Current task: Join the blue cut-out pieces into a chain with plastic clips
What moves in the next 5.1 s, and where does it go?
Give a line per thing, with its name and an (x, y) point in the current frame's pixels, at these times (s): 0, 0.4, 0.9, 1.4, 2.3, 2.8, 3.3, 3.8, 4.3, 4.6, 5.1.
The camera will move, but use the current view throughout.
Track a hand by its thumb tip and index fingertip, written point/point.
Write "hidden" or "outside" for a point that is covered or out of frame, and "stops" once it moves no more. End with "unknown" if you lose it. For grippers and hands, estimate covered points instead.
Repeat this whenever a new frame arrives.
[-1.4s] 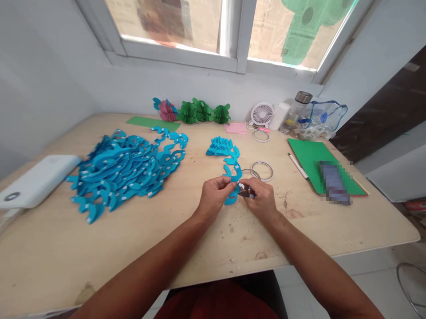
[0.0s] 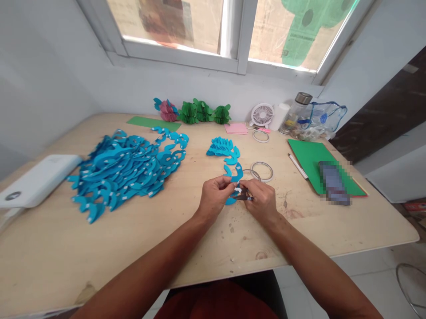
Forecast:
small black metal tweezers: (244, 194) (245, 194) (251, 186) (241, 196) (253, 185) (253, 184) (254, 180) (253, 181) (250, 184) (249, 185) (245, 188)
left hand: (240, 185)/(238, 185) (241, 184)/(238, 186) (241, 184)/(239, 185) (243, 187)/(238, 189) (241, 185)/(240, 187) (242, 186)/(240, 188) (242, 185)/(240, 187) (243, 187)/(240, 188) (232, 180)/(222, 164) (232, 183)/(237, 180) (235, 183)/(239, 180)
right hand: (247, 191)/(238, 188) (247, 191)/(238, 187) (244, 186)/(241, 189) (247, 192)/(239, 190) (243, 185)/(244, 189) (242, 185)/(244, 188) (242, 183)/(244, 187) (242, 185)/(245, 189) (242, 185)/(241, 187) (243, 188)/(242, 189) (245, 191)/(240, 189)

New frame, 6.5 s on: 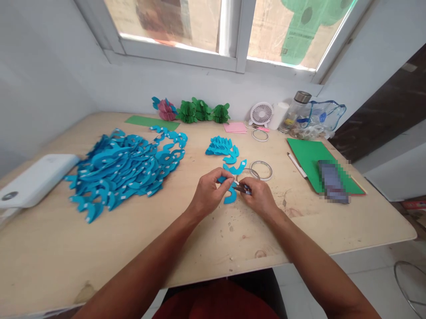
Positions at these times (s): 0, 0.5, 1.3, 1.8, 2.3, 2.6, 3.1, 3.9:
small black metal tweezers: (243, 188) (246, 184) (253, 181) (255, 180) (250, 181) (250, 180) (256, 175) (257, 175)
left hand: (233, 180)/(233, 183) (232, 175)/(231, 179) (238, 182)/(236, 184) (238, 182)/(240, 180) (233, 181)/(233, 174) (232, 181)/(233, 174) (227, 175)/(231, 168) (230, 169)/(230, 168)
right hand: (243, 191)/(240, 191) (242, 187)/(240, 189) (240, 183)/(241, 184) (243, 182)/(245, 185) (238, 184)/(241, 187) (238, 184)/(242, 188) (245, 179)/(247, 183) (245, 179)/(247, 182)

